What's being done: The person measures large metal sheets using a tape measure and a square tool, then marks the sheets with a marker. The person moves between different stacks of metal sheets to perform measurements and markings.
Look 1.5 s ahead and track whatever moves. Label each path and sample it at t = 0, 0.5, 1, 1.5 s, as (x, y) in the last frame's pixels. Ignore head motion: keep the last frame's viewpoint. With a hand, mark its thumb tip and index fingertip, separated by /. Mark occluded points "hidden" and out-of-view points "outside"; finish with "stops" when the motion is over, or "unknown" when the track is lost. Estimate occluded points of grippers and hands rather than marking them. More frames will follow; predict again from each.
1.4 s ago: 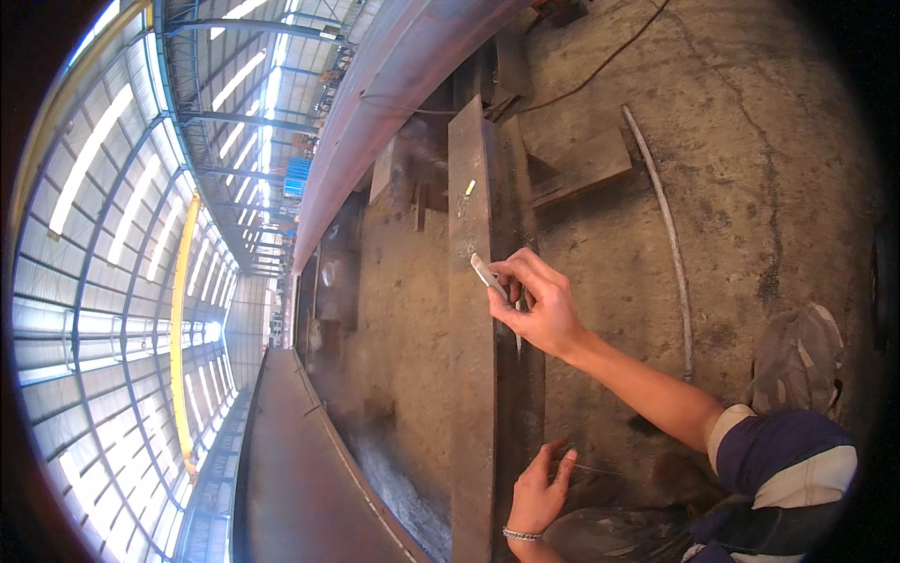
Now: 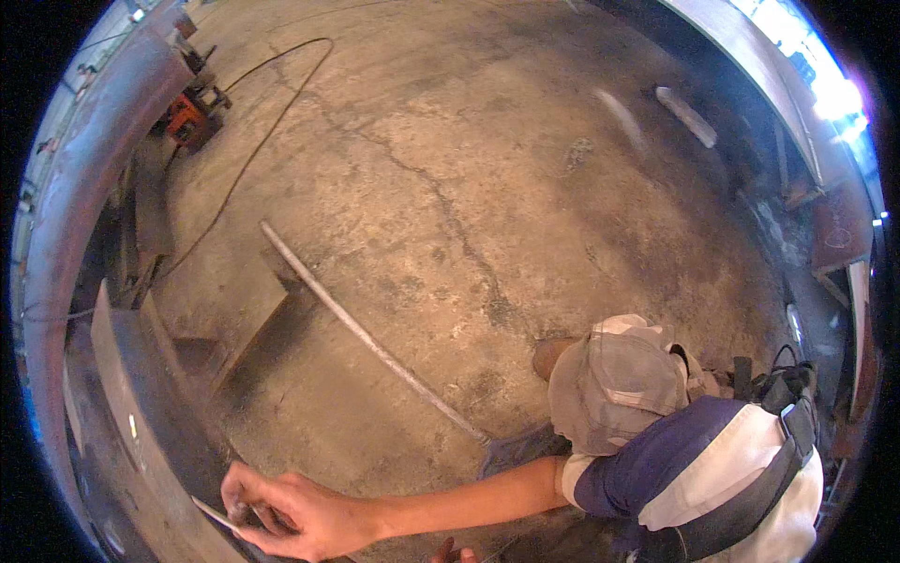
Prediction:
white chalk marking stick: (215, 514) (222, 491) (614, 313) (699, 211)
left hand: (482, 539)/(462, 530) (510, 504)/(505, 502) (586, 540)/(556, 535) outside
right hand: (249, 543)/(228, 507) (256, 512)/(239, 471) (658, 327)/(632, 288) (707, 219)/(696, 186)

